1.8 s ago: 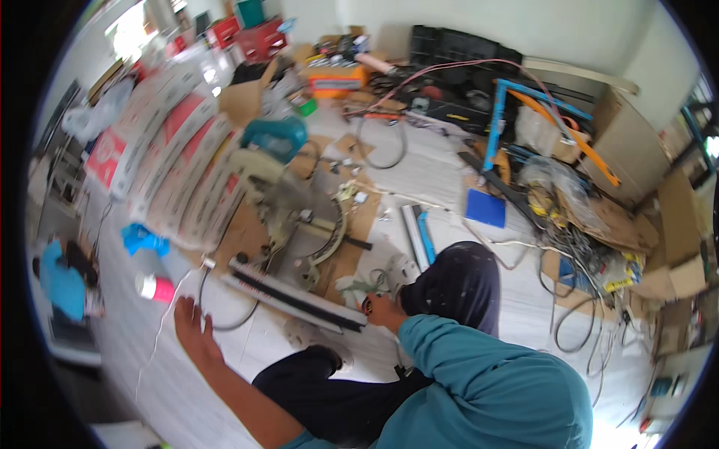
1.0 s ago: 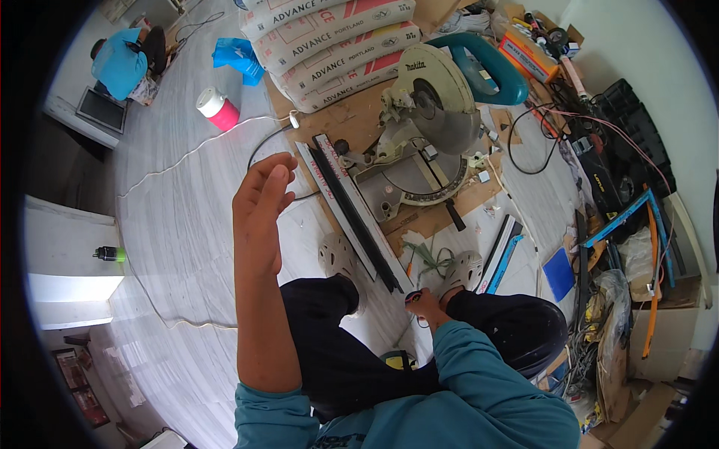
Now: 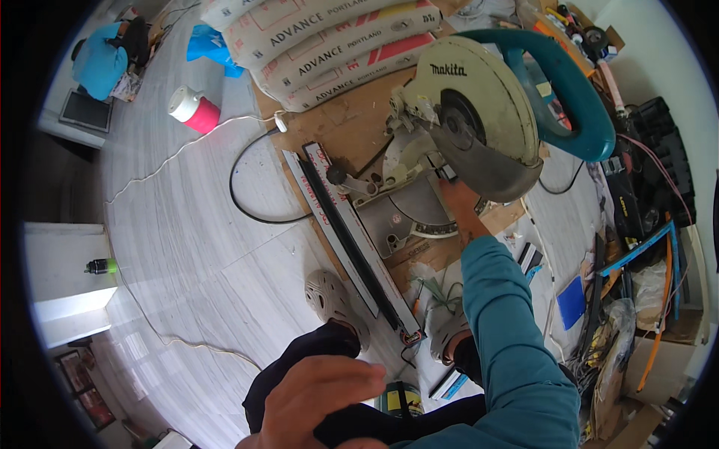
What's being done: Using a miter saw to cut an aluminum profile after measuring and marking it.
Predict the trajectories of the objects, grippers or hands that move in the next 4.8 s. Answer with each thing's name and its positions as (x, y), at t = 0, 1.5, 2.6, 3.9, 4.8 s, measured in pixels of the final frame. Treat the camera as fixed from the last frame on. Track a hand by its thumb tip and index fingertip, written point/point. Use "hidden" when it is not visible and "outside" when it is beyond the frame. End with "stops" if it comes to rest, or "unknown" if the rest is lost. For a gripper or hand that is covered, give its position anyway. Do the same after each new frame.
Makita miter saw: (455, 140) (450, 151) (464, 162) (465, 174) (465, 171)
left hand: outside/(371, 377) (378, 212)/(364, 197) (375, 213)/(365, 209) (407, 242)/(410, 214) (399, 241)/(405, 213)
right hand: (441, 179)/(461, 163) (464, 254)/(476, 243) (411, 243)/(413, 246) (405, 263)/(420, 258) (414, 264)/(403, 261)

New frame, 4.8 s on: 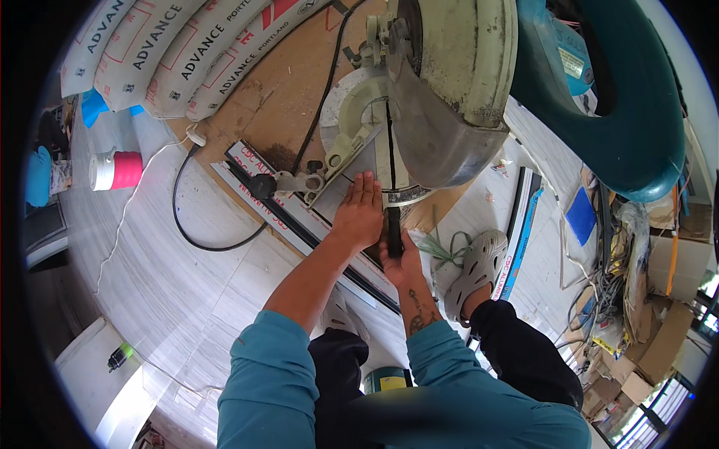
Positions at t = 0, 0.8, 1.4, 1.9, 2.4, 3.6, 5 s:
Makita miter saw: (427, 107) (432, 105) (437, 101) (446, 101) (456, 86) (464, 87) (431, 92)
black aluminum profile with white film: (309, 238) (309, 238) (309, 238) (309, 238) (309, 238) (316, 228) (140, 329)
left hand: (378, 215)/(373, 181) (385, 213)/(380, 180) (380, 211)/(380, 180) (387, 213)/(385, 179) (387, 222)/(388, 190) (345, 244)/(339, 243) (172, 404)/(161, 366)
right hand: (405, 230)/(392, 232) (403, 227)/(395, 230) (388, 223)/(403, 216) (389, 227)/(394, 220) (389, 235)/(404, 224) (388, 219)/(410, 219) (406, 324)/(415, 314)

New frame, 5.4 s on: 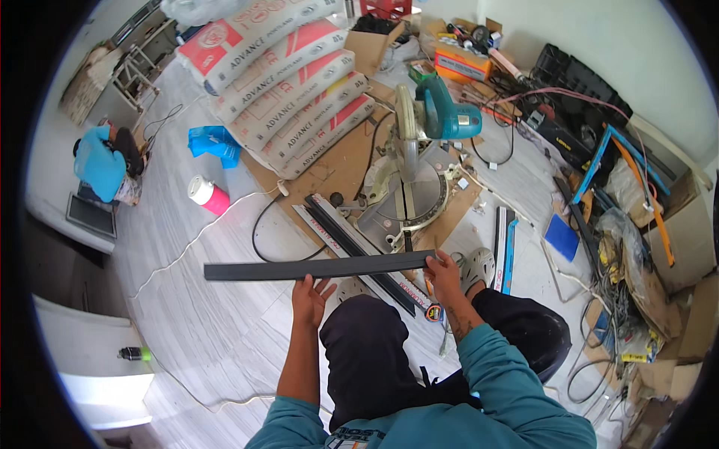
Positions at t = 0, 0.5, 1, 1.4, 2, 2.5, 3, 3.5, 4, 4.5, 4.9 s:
Makita miter saw: (410, 157) (410, 157) (410, 157) (410, 157) (410, 157) (410, 157) (415, 152) (418, 169) (415, 174) (412, 182) (411, 182)
black aluminum profile with white film: (320, 268) (236, 241) (348, 253) (353, 247) (353, 251) (353, 250) (355, 247) (355, 248) (354, 240) (361, 230) (362, 229)
left hand: (307, 275)/(311, 269) (241, 246)/(257, 236) (360, 248)/(345, 260) (369, 236)/(348, 241) (372, 230)/(352, 224) (371, 233)/(351, 229) (374, 227)/(353, 220) (374, 226)/(357, 222) (368, 229)/(353, 224) stops
right hand: (426, 258)/(429, 253) (403, 283)/(406, 275) (430, 284)/(433, 281) (455, 248)/(457, 246) (481, 133)/(482, 129) (473, 123)/(475, 118) (437, 66)/(440, 68) (450, 124)/(441, 145) (446, 158)/(437, 173) (441, 178)/(437, 184) (439, 181)/(436, 185)

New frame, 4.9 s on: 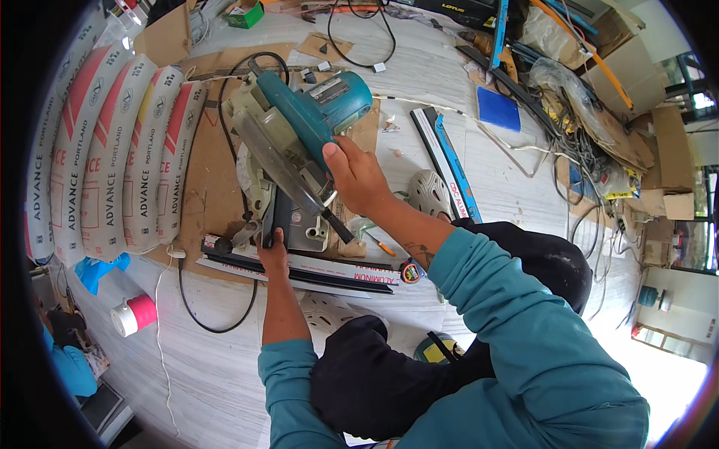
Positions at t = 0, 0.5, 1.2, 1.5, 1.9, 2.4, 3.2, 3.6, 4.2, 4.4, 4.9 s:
Makita miter saw: (292, 146) (289, 146) (288, 147) (292, 149) (291, 151) (292, 140) (285, 129) (284, 136) (275, 128) stops
black aluminum profile with white film: (276, 230) (274, 231) (273, 231) (276, 230) (274, 231) (280, 232) (271, 311) (248, 339) (281, 314) (296, 282) (284, 272)
left hand: (277, 228)/(265, 228) (276, 229)/(263, 228) (275, 230)/(262, 229) (276, 228)/(265, 227) (276, 228)/(262, 227) (283, 227)/(264, 229) (266, 338)/(267, 322) (248, 368)/(244, 333) (261, 353)/(263, 335) (283, 323)/(286, 309) (292, 256)/(281, 263)
right hand: (327, 148)/(326, 149) (327, 149)/(327, 153) (330, 153)/(326, 154) (332, 157)/(329, 156) (333, 158)/(330, 158) (326, 133)/(327, 145) (264, 28)/(289, 37) (269, 29)/(287, 34) (268, 18)/(290, 34) (259, 16)/(286, 32) (268, 15)/(294, 35)

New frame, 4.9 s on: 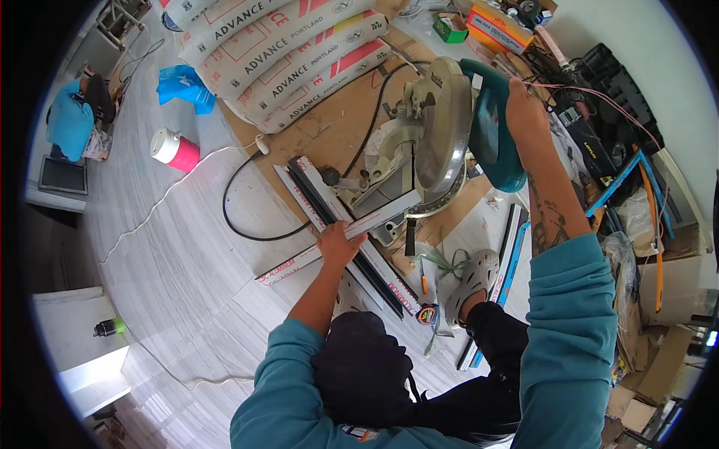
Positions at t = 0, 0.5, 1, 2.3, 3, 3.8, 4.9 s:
Makita miter saw: (433, 137) (434, 135) (439, 131) (429, 152) (447, 158) stops
black aluminum profile with white film: (339, 237) (341, 226) (349, 224) (348, 214) (357, 197) hidden (357, 201)
left hand: (358, 231)/(342, 228) (370, 205)/(344, 203) (380, 211)/(342, 195) (373, 207)/(343, 197) (368, 203)/(347, 190) unknown
right hand: (521, 79)/(512, 100) (517, 80)/(511, 104) (520, 66)/(516, 89) (492, 162)/(474, 171) (477, 180)/(471, 181) (476, 184)/(469, 184) (472, 191)/(469, 189)

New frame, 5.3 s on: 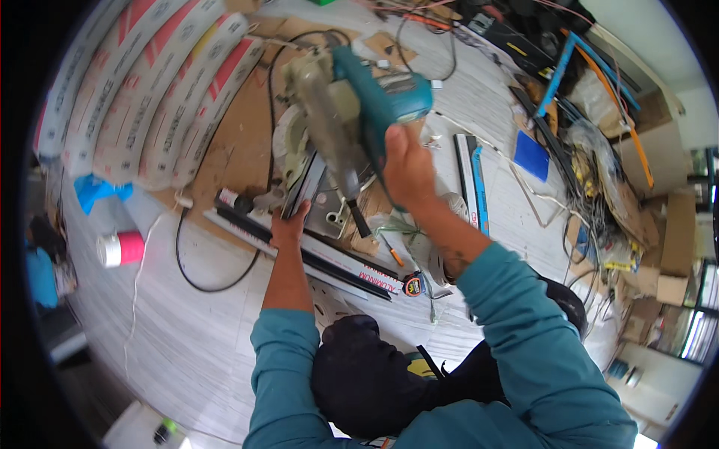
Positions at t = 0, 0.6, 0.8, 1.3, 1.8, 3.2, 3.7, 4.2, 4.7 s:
Makita miter saw: (335, 126) (317, 132) (321, 122) (320, 124) (316, 127) (317, 127) (307, 120) (314, 114) (310, 119)
black aluminum profile with white film: (293, 213) (298, 239) (297, 243) (266, 287) (178, 312) (209, 192) (227, 172) (220, 158) (220, 158)
aluminum profile with white printed film: (317, 247) (317, 247) (317, 247) (317, 247) (317, 247) (317, 247) (317, 247) (303, 237) (285, 248)
left hand: (311, 203)/(282, 205) (317, 202)/(292, 210) (315, 210)/(287, 214) (258, 327)/(260, 293) (187, 324)/(194, 318) (255, 249)/(254, 248) (215, 204)/(209, 205) (297, 222)/(273, 226) (277, 238)/(270, 245)
right hand: (394, 128)/(393, 134) (383, 28)/(379, 62) (389, 27)/(382, 56) (386, 25)/(384, 58) (384, 24)/(382, 57) (387, 32)/(384, 61) (389, 27)/(385, 61) (386, 16)/(386, 53) (385, 18)/(379, 52)

